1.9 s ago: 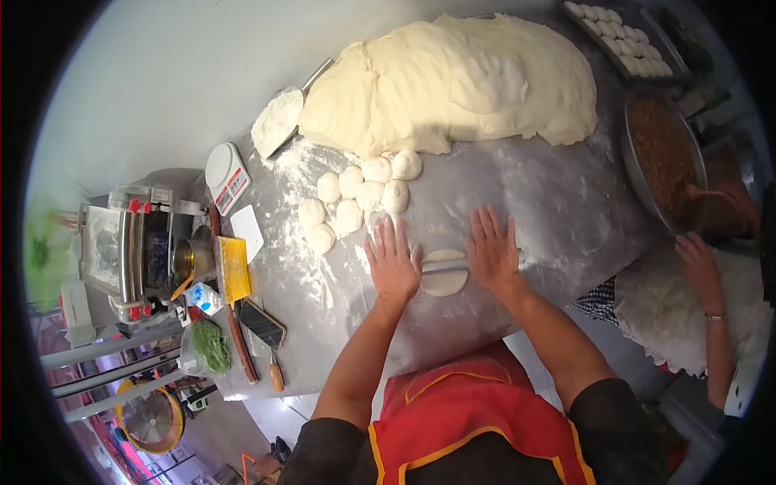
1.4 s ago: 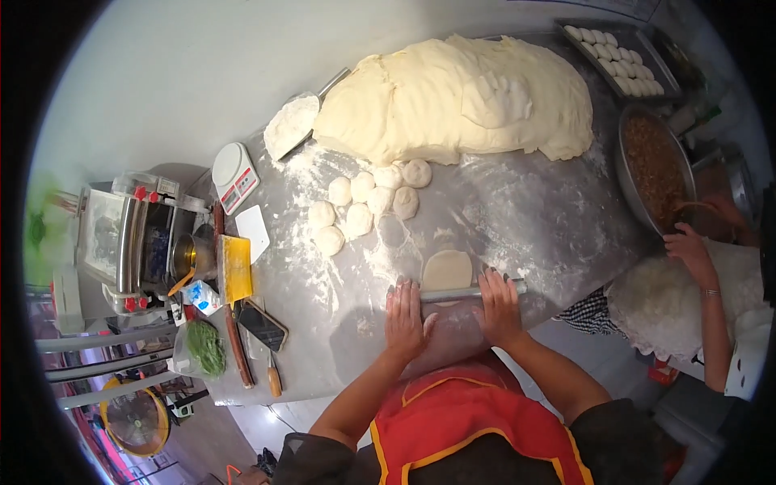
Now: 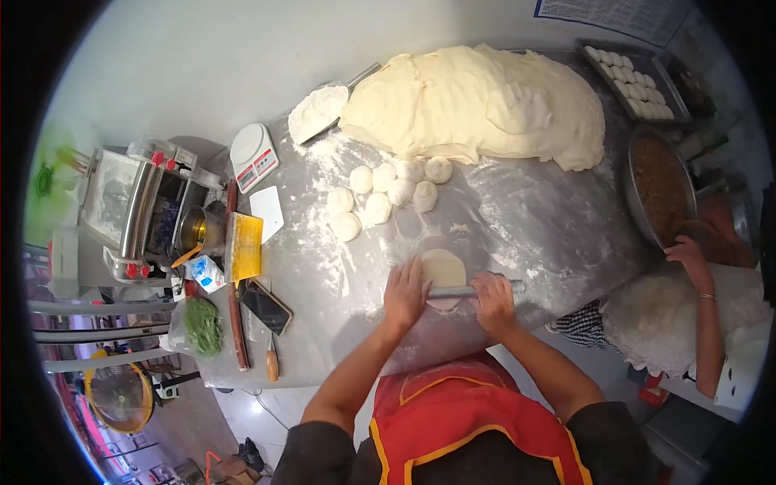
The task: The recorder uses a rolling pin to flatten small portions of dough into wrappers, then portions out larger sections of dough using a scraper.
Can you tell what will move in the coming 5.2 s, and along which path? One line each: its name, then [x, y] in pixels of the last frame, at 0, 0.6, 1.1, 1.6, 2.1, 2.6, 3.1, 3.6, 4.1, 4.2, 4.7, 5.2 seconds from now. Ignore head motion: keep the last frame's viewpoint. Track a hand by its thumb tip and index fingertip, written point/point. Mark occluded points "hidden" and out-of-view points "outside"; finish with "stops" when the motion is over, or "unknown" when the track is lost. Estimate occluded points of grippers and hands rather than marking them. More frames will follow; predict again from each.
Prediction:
metal rolling pin: [458, 291] [501, 298] [502, 302] [498, 295] [499, 283] [493, 278] [493, 276] [493, 273] [495, 265] [492, 270] [497, 304] [498, 306]
small dough portion: [441, 278] [479, 274] [461, 269] [454, 271] [464, 273] [462, 264] [459, 262] [458, 260] [463, 256] [464, 258] [696, 288] [696, 288]
left hand: [432, 288]/[421, 262] [459, 273]/[456, 260] [448, 264]/[441, 260] [446, 272]/[440, 267] [457, 277]/[452, 268] [455, 262]/[451, 256] [454, 264]/[447, 262] [455, 264]/[449, 256] [457, 262]/[452, 254] [455, 264]/[448, 256] [430, 207]/[425, 187] [474, 266]/[468, 238]
right hand: [471, 303]/[473, 279] [494, 297]/[504, 272] [488, 294]/[500, 269] [482, 298]/[492, 273] [480, 274]/[494, 248] [476, 260]/[489, 234] [475, 254]/[487, 231] [471, 241]/[485, 217] [470, 236]/[484, 208] [469, 257]/[481, 226] [478, 315]/[485, 288] [478, 315]/[483, 291]

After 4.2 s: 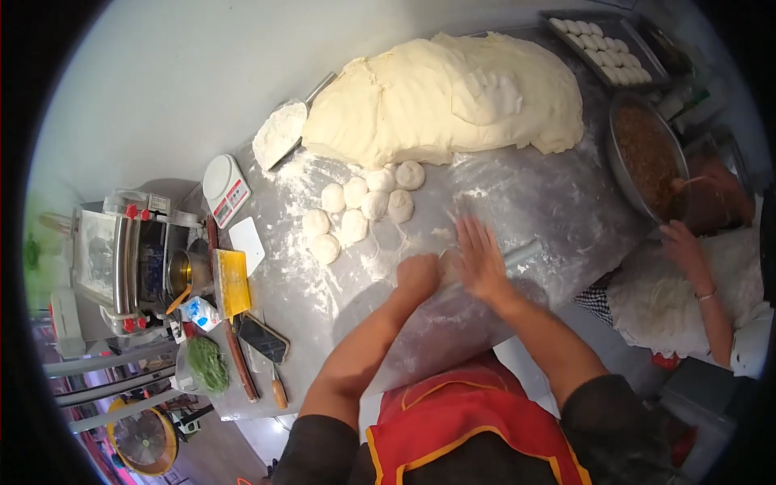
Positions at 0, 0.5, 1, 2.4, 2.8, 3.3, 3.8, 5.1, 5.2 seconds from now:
metal rolling pin: [483, 269] [492, 303] [493, 304] [485, 250] [487, 287] [494, 294] [461, 264] [484, 295] [500, 299]
small dough portion: [447, 268] [689, 188] stops
small dough portion: [400, 206] [396, 204] hidden [492, 266] [481, 267] [461, 275] [450, 265] [445, 248] [433, 220]
left hand: [443, 267]/[436, 260] [409, 212]/[402, 192] [463, 267]/[453, 238] [453, 230]/[445, 199] [456, 306]/[441, 274] [444, 272]/[435, 267] [433, 247]/[411, 218] [441, 232]/[433, 221] [425, 216]/[415, 205]
right hand: [456, 259]/[465, 225] [475, 316]/[478, 289] [474, 316]/[477, 291] [480, 221]/[488, 200] [487, 305]/[500, 274] [510, 302]/[504, 287] [481, 244]/[488, 214] [509, 298]/[503, 281] [525, 301]/[519, 285]

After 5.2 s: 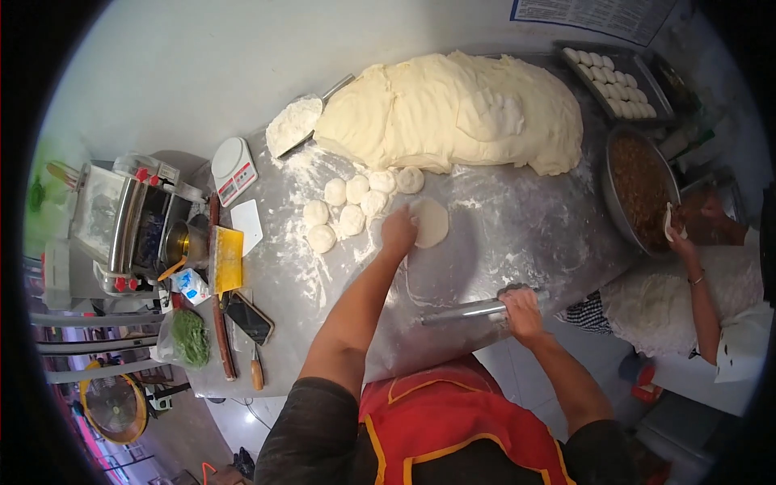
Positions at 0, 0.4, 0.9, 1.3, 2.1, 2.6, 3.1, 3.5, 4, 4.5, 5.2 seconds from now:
metal rolling pin: [483, 308] [485, 282] [481, 287] [485, 307] [474, 285] [478, 295] [476, 299] [471, 279] [473, 289] [477, 305] [479, 309]
small dough portion: [427, 223] [457, 273] [450, 276] [443, 277] [443, 275] [441, 280] [431, 284] [436, 276] [436, 281] [530, 200] [530, 200]
small dough portion: [410, 181] [410, 181] [410, 181] [410, 181] [410, 181] [410, 181] [410, 181] [410, 181] [410, 181] [404, 177] [427, 239]
left hand: [420, 221]/[412, 210] [449, 284]/[442, 272] [447, 278]/[444, 272] [435, 271]/[430, 266] [439, 262]/[435, 255] [436, 258]/[430, 254] [424, 258]/[418, 258] [438, 261]/[432, 255] [434, 273]/[426, 263] [414, 185]/[411, 172] [463, 257]/[455, 225]
right hand: [506, 313]/[502, 296] [475, 271]/[487, 249] [469, 273]/[480, 249] [473, 308]/[480, 282] [458, 274]/[468, 247] [462, 285]/[471, 259] [459, 300]/[471, 270] [445, 257]/[457, 230] [452, 284]/[463, 251] [458, 318]/[462, 292] [459, 320]/[464, 298]

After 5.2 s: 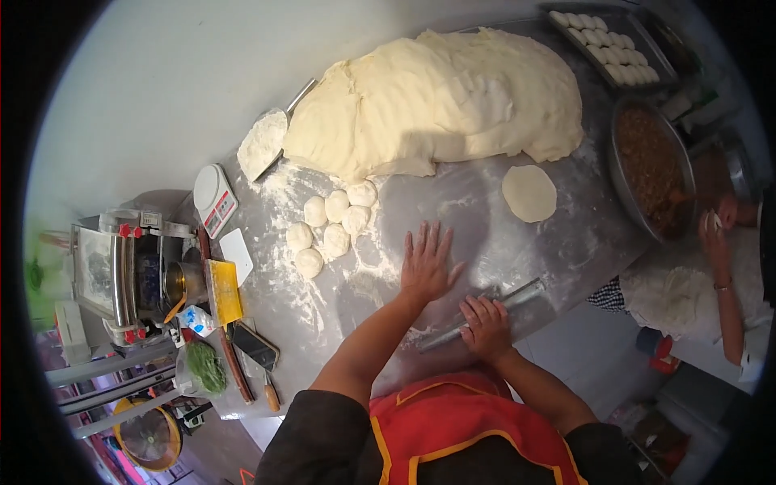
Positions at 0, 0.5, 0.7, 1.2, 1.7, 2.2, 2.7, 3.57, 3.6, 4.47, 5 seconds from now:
metal rolling pin: [481, 315] [481, 307] [455, 306] [448, 250] [453, 290] [437, 320] [413, 263] [478, 322] [480, 322] [459, 278] [455, 288]
small dough portion: [418, 250] [440, 294] [434, 303] [432, 273] [438, 272] [402, 305] [397, 284] [392, 278] [399, 280] [425, 284] [424, 287]
left hand: [460, 262]/[447, 228] [440, 291]/[433, 271] [422, 316]/[406, 291] [420, 216]/[393, 188] [435, 273]/[423, 250] [391, 311]/[369, 293] [382, 229]/[350, 203] [386, 273]/[380, 265] [388, 273]/[383, 265] [424, 275]/[422, 265] [418, 273]/[415, 265]
right hand: [462, 328]/[464, 305] [486, 316]/[481, 301] [465, 318]/[464, 296] [460, 213]/[465, 184] [471, 298]/[469, 275] [459, 323]/[452, 308] [426, 226]/[430, 192] [485, 328]/[482, 308] [485, 331]/[483, 309] [435, 258]/[441, 230] [437, 272]/[442, 245]

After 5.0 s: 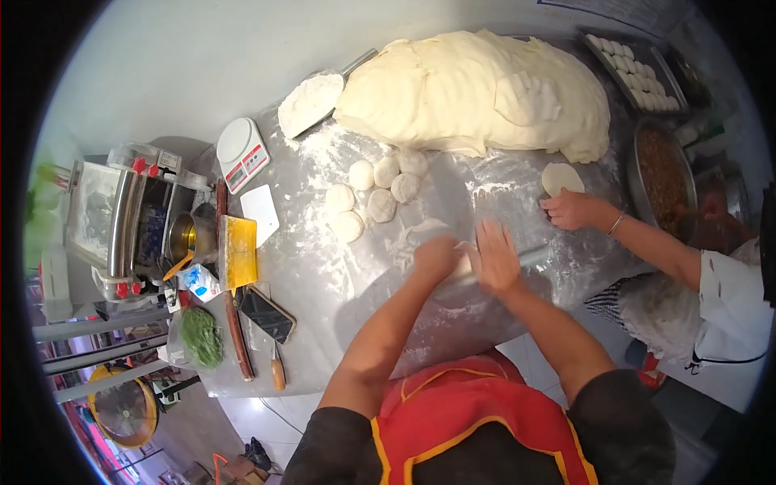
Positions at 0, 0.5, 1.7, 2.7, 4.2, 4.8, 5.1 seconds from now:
metal rolling pin: [490, 269] [491, 277] [494, 304] [494, 303] [479, 228] [483, 247] [486, 251]
small dough portion: [460, 266] [456, 273] [507, 251] [558, 196] stops
small dough portion: [405, 187] [405, 187] [405, 187] hidden [472, 241] [473, 250] [476, 253]
left hand: [454, 251]/[449, 244] [450, 259]/[447, 250] [502, 235]/[504, 222] [473, 243]/[462, 208] [462, 203]/[444, 168] [463, 254]/[465, 238] [466, 249]/[463, 242]
right hand: [473, 252]/[481, 226] [473, 265]/[482, 237] [479, 322]/[487, 289] [474, 316]/[478, 291] [502, 210]/[512, 181] [489, 235]/[497, 210] [489, 248]/[495, 222]

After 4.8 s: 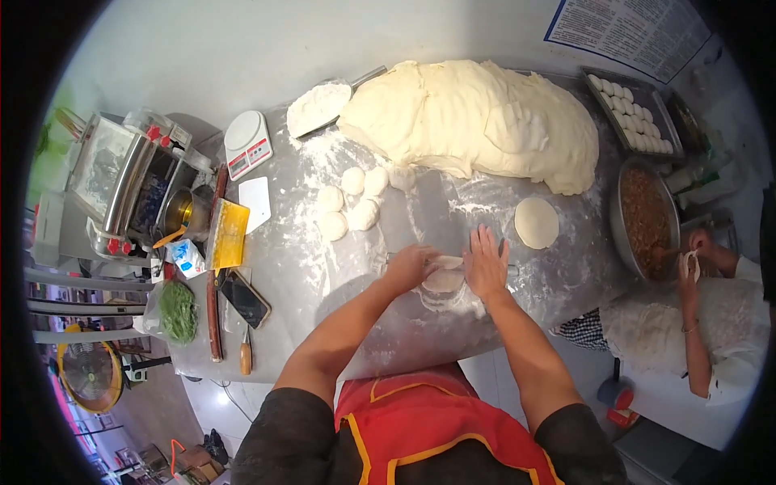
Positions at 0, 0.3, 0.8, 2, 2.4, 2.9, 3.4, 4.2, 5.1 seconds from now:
metal rolling pin: [458, 264] [461, 269] [448, 252] [493, 294] [480, 321] [478, 278] [472, 282] [469, 282] [467, 301]
small dough portion: [446, 263] [449, 266] [443, 263] [443, 261] [431, 246] [458, 269] [447, 274] [442, 270] [432, 291]
left hand: [438, 268]/[441, 253] [441, 263]/[439, 257] [438, 297]/[441, 275] [427, 256]/[418, 253] [424, 239]/[419, 227] [457, 260]/[454, 256] [450, 269]/[444, 260] [441, 271]/[438, 261] [423, 279]/[424, 277]
right hand: [465, 253]/[475, 230] [463, 266]/[472, 242] [467, 243]/[483, 221] [517, 310]/[517, 294] [494, 327]/[493, 310] [460, 240]/[475, 222] [455, 253]/[469, 231] [450, 255]/[465, 231] [453, 293]/[465, 266]

